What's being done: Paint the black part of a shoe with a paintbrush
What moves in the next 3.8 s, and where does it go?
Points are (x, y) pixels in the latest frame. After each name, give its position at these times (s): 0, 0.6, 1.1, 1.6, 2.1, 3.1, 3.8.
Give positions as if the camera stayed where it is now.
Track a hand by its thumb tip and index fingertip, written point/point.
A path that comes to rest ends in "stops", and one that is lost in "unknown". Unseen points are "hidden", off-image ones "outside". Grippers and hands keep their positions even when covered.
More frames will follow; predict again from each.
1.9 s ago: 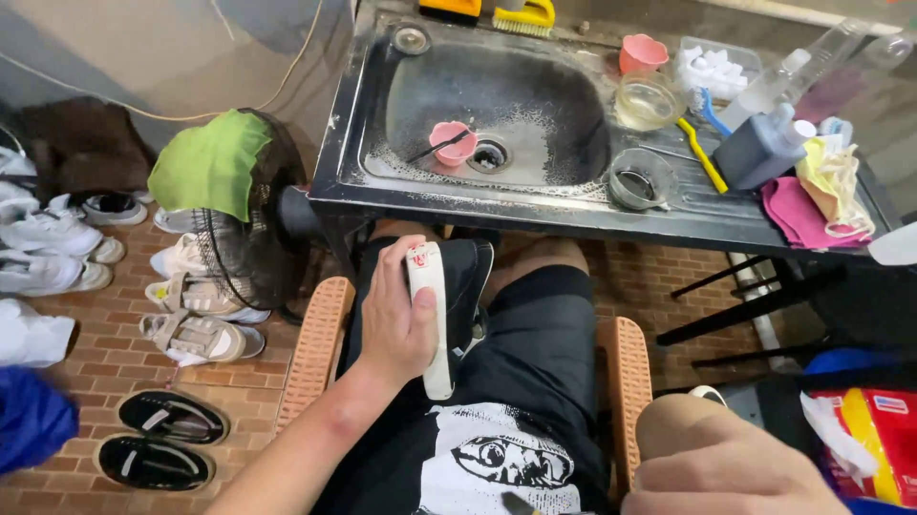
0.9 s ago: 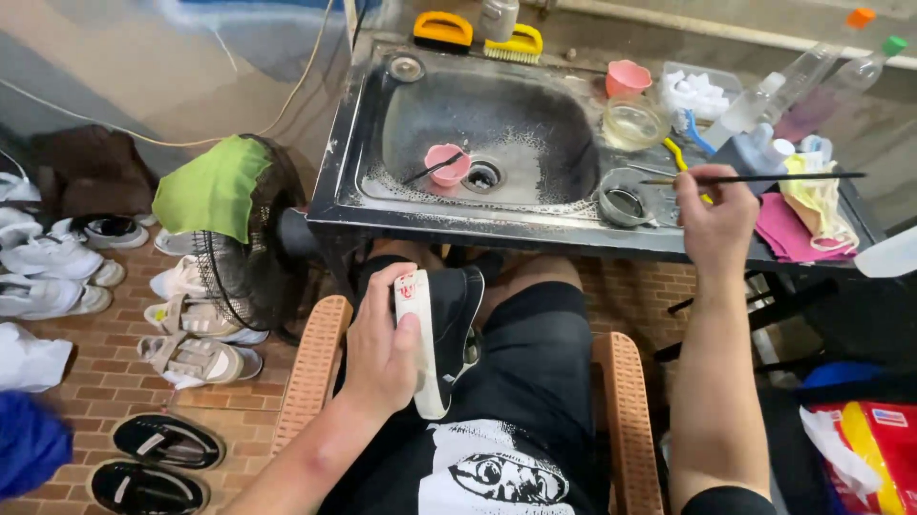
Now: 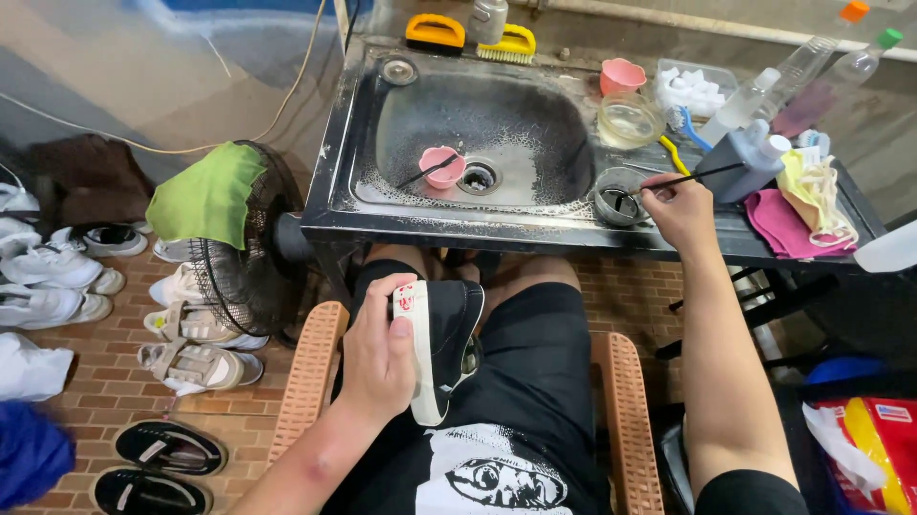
black slip-on shoe with white sole: (437, 340) (456, 340) (444, 345) (446, 343) (445, 345) (448, 347) (452, 351)
long black paintbrush with gold ferrule: (685, 179) (670, 247) (613, 362) (596, 375) (594, 372) (601, 369) (607, 325)
left hand: (398, 318)/(408, 276) (420, 319)/(428, 285) (416, 330)/(424, 283) (416, 328)/(424, 283) (416, 328)/(424, 284) (422, 335)/(430, 289) (424, 339)/(435, 291)
right hand: (646, 197)/(645, 188) (642, 229)/(637, 228) (499, 334)/(501, 326) (489, 345)/(485, 345) (486, 349)/(482, 346) (491, 347)/(488, 346) (496, 321)/(496, 316)

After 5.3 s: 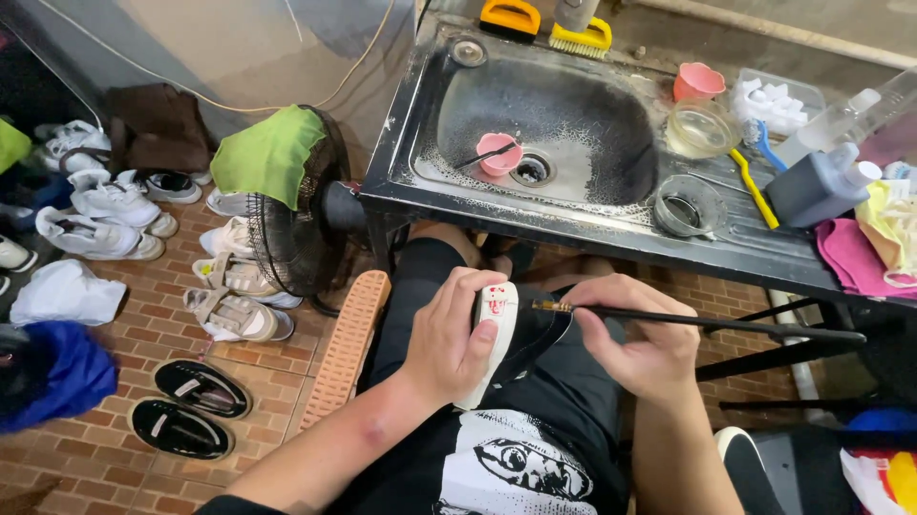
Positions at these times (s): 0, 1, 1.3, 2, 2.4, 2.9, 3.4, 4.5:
black slip-on shoe with white sole: (513, 338) (506, 335) (472, 317) (530, 319) (532, 321) (528, 320) (516, 315) (516, 318)
long black paintbrush with gold ferrule: (688, 320) (704, 349) (819, 242) (765, 195) (755, 193) (733, 231) (711, 325) (706, 335)
left hand: (489, 326)/(503, 278) (482, 318)/(495, 276) (436, 281)/(458, 253) (522, 275)/(537, 257) (530, 280)/(543, 259) (525, 278)/(539, 260) (502, 272)/(516, 253) (501, 281)/(518, 251)
right hand: (569, 310)/(566, 308) (589, 329)/(584, 325) (769, 219)/(768, 218) (720, 204)/(714, 204) (710, 209)/(713, 205) (754, 232)/(736, 232) (645, 297)/(644, 297) (586, 302)/(590, 302)

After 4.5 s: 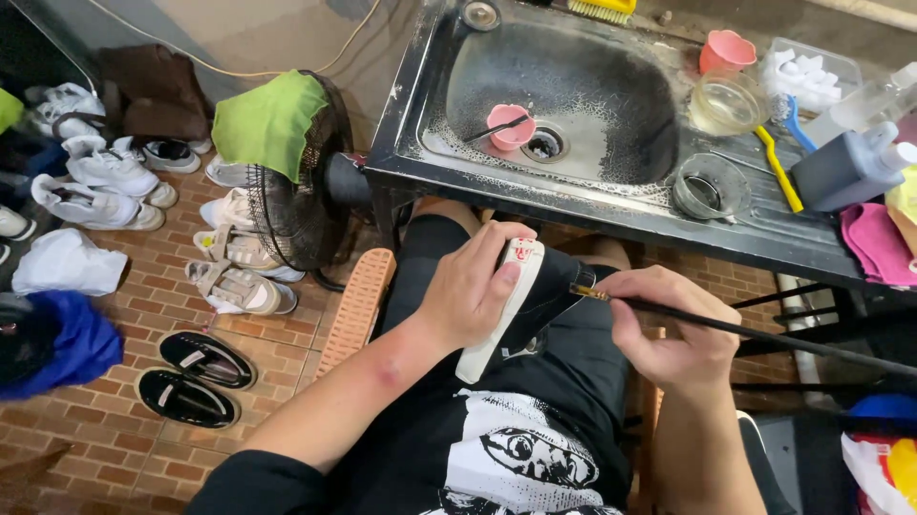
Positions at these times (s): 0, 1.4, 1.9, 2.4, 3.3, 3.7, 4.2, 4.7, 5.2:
black slip-on shoe with white sole: (530, 303) (533, 314) (536, 318) stops
long black paintbrush with gold ferrule: (738, 329) (771, 276) (769, 297) (774, 300) (763, 328) (768, 319) (761, 315) (749, 318) (752, 318)
left hand: (516, 264)/(535, 232) (517, 288)/(538, 251) (520, 296)/(543, 256) stops
right hand: (608, 289)/(612, 289) (637, 281)/(637, 282) (633, 288)/(634, 290) (625, 295)/(625, 293) (615, 302)/(613, 299) (613, 302)/(612, 300) (611, 299)/(610, 298) stops

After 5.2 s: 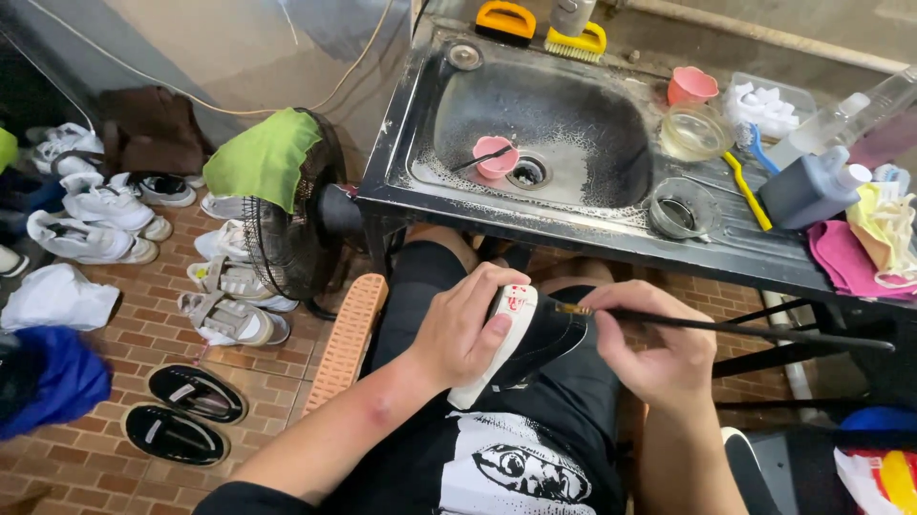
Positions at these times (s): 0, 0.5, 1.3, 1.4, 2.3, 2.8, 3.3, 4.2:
black slip-on shoe with white sole: (523, 339) (523, 340) (514, 338) (514, 332) (464, 332) (493, 406) (516, 404) (487, 434)
long black paintbrush with gold ferrule: (719, 328) (710, 340) (696, 369) (716, 380) (686, 351) (660, 376) (686, 350) (777, 211)
left hand: (506, 318)/(527, 279) (506, 319)/(529, 280) (501, 314)/(522, 276) (496, 309)/(511, 274) (490, 383)/(426, 300) (478, 464)/(535, 357) (502, 489)/(527, 364) outside/(512, 488)
right hand: (586, 313)/(585, 310) (583, 316)/(580, 315) (573, 340)/(569, 335) (586, 350)/(582, 343) (656, 304)/(638, 293) (647, 349)/(611, 331) (659, 311)/(654, 296) (751, 190)/(747, 184)

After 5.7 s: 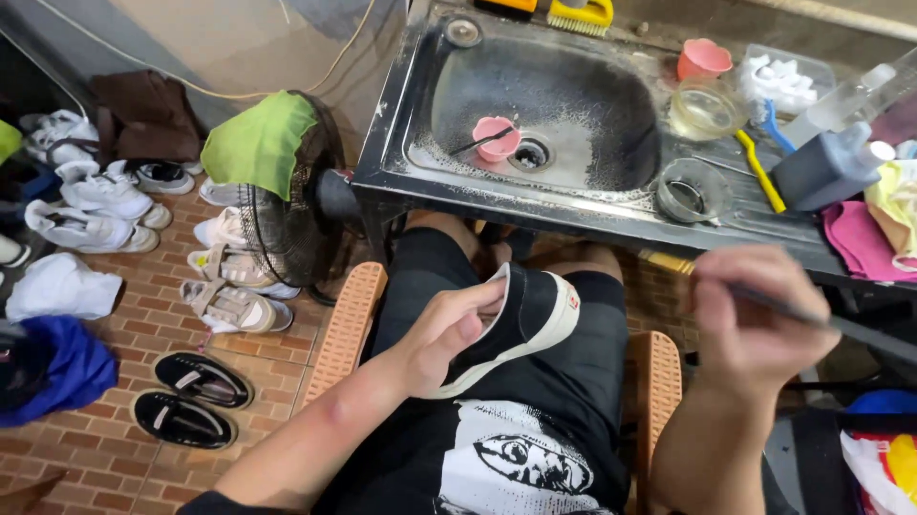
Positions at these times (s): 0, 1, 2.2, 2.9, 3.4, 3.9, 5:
black slip-on shoe with white sole: (509, 326) (506, 339) (511, 338) (511, 338) (512, 338) (535, 323) (598, 382)
long black paintbrush with gold ferrule: (781, 303) (697, 404) (709, 356) (711, 369) (716, 369) (617, 304) (677, 277)
left hand: (477, 321)/(543, 291) (474, 337)/(534, 326) (482, 341)/(526, 335) (494, 339)/(507, 345) (489, 342)/(515, 343) (489, 357)/(560, 283) (522, 317)/(596, 311)
right hand: (702, 262)/(703, 261) (569, 363)/(570, 357) (583, 316)/(590, 310) (570, 328)/(575, 329) (580, 321)/(587, 319) (610, 324)/(582, 233) (704, 271)/(670, 218)

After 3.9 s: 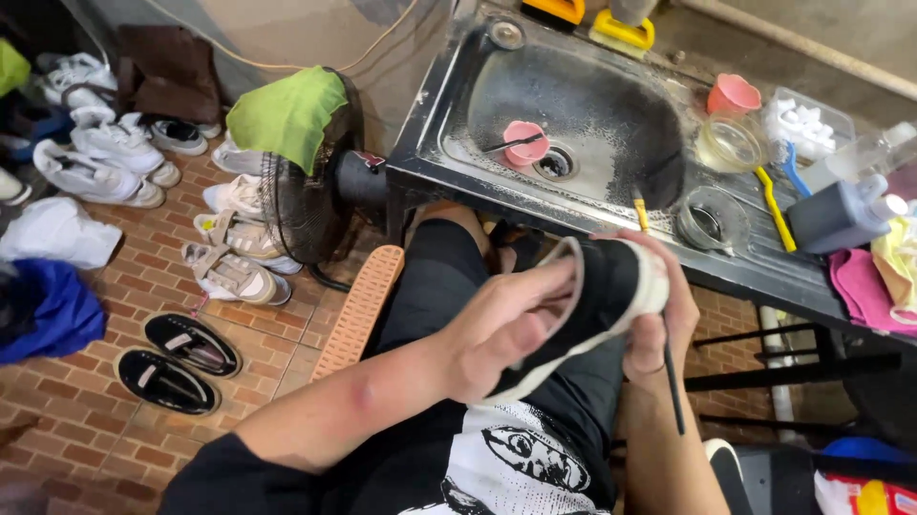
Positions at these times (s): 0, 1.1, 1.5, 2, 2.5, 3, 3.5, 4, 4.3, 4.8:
black slip-on shoe with white sole: (585, 315) (623, 383) (584, 381) (559, 369) (476, 293) (490, 365) (469, 368) (475, 344) (484, 339) (491, 343)
long black paintbrush with gold ferrule: (659, 308) (716, 290) (659, 292) (726, 313) (761, 324) (784, 316) (756, 312) (850, 223) (797, 215) (795, 214)
left hand: (562, 335)/(619, 278) (556, 312)/(627, 315) (531, 349)/(559, 307) (502, 335)/(528, 287) (426, 291)/(463, 257) (442, 378)/(486, 319) (413, 421)/(456, 349) (430, 370)/(455, 326) (437, 340)/(466, 317) (446, 341)/(475, 319)
right hand: (657, 325)/(627, 237) (746, 287)/(715, 233) (692, 276)/(650, 237) (684, 264)/(675, 238) (725, 272)/(715, 258) (718, 281)/(708, 279) (716, 278)/(718, 280) (773, 214)/(772, 217) (744, 216)/(743, 216) (743, 221)/(740, 219)

